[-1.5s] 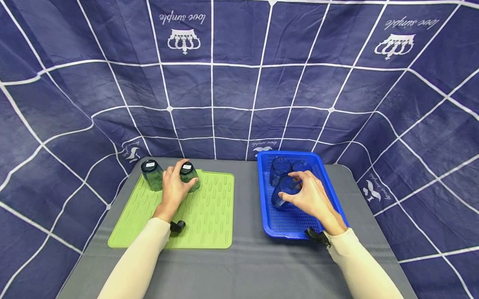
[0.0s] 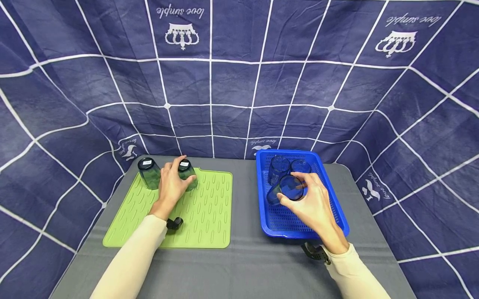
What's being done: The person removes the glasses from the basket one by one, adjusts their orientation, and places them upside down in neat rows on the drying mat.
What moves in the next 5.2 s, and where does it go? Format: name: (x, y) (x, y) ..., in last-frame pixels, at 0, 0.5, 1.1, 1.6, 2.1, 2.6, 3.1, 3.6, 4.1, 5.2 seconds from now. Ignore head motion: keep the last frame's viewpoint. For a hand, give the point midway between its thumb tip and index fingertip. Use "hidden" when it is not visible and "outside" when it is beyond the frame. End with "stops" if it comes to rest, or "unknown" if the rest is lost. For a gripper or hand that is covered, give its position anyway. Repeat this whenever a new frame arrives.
smoky blue drinking glass: (284, 190) (285, 188) (278, 190) (271, 192) (264, 191) (255, 191) (249, 188) (245, 189) stops
left hand: (184, 167) (186, 163) (194, 163) (210, 172) (222, 179) (226, 182) (232, 182) (234, 183) stops
right hand: (284, 186) (285, 185) (277, 187) (274, 188) (269, 187) (264, 187) (264, 184) (263, 185) stops

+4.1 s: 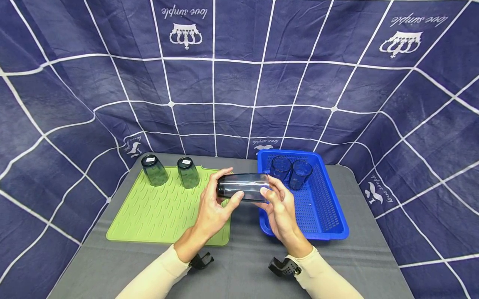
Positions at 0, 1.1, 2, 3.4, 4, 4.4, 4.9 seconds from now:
smoky blue drinking glass: (243, 188) (241, 185) (234, 181) (219, 168) stops
left hand: (234, 183) (232, 183) (225, 178) (210, 162) stops
right hand: (259, 185) (258, 183) (261, 181) (288, 170) (293, 168) (295, 165) (295, 163)

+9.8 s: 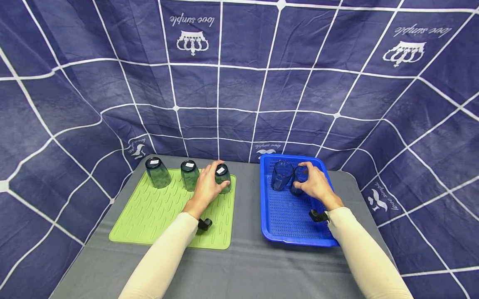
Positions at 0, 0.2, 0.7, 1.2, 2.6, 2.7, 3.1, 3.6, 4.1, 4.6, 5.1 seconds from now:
smoky blue drinking glass: (299, 181) (300, 181) (300, 181) (302, 181) (302, 177) (301, 178) (297, 180) (291, 185) (282, 191) (275, 193) (270, 194)
right hand: (297, 174) (296, 174) (296, 175) (299, 175) (298, 173) (297, 173) (293, 176) (285, 182) (277, 188) (272, 189) (267, 190)

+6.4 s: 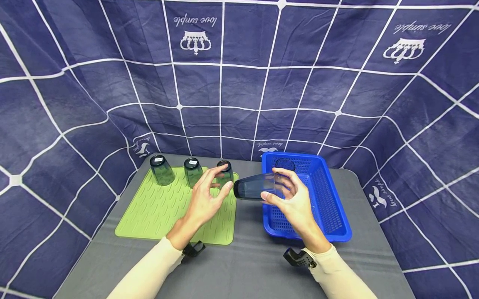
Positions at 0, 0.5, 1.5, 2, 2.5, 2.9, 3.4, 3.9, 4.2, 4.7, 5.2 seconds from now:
smoky blue drinking glass: (259, 187) (254, 188) (247, 191) (247, 191) (252, 193) (254, 193) (252, 196) (251, 201) (248, 198) (237, 193) (224, 189)
left hand: (227, 175) (230, 177) (234, 185) (236, 188) (241, 190) (243, 190) (242, 194) (241, 197) (237, 195) (224, 191) (211, 187)
right hand: (265, 185) (263, 185) (258, 190) (258, 189) (263, 191) (265, 191) (265, 192) (266, 197) (266, 197) (268, 196) (274, 194)

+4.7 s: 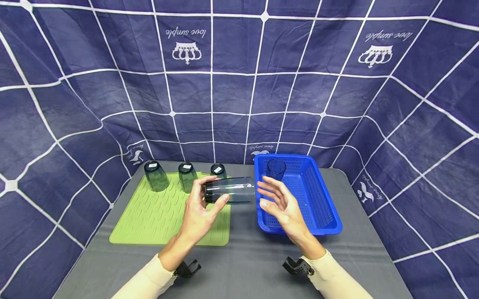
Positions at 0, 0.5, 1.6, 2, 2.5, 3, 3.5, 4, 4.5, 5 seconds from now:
smoky blue drinking glass: (230, 190) (217, 187) (199, 188) (192, 189) (184, 189) (173, 189) (165, 191) (157, 193) (153, 195) (152, 194)
left hand: (217, 189) (206, 186) (184, 185) (180, 186) (172, 185) (165, 184) (159, 184) (152, 184) (148, 184) (146, 184)
right hand: (259, 191) (266, 190) (271, 186) (276, 184) (281, 179) (284, 173) (286, 167) (285, 163) (284, 162) (280, 163)

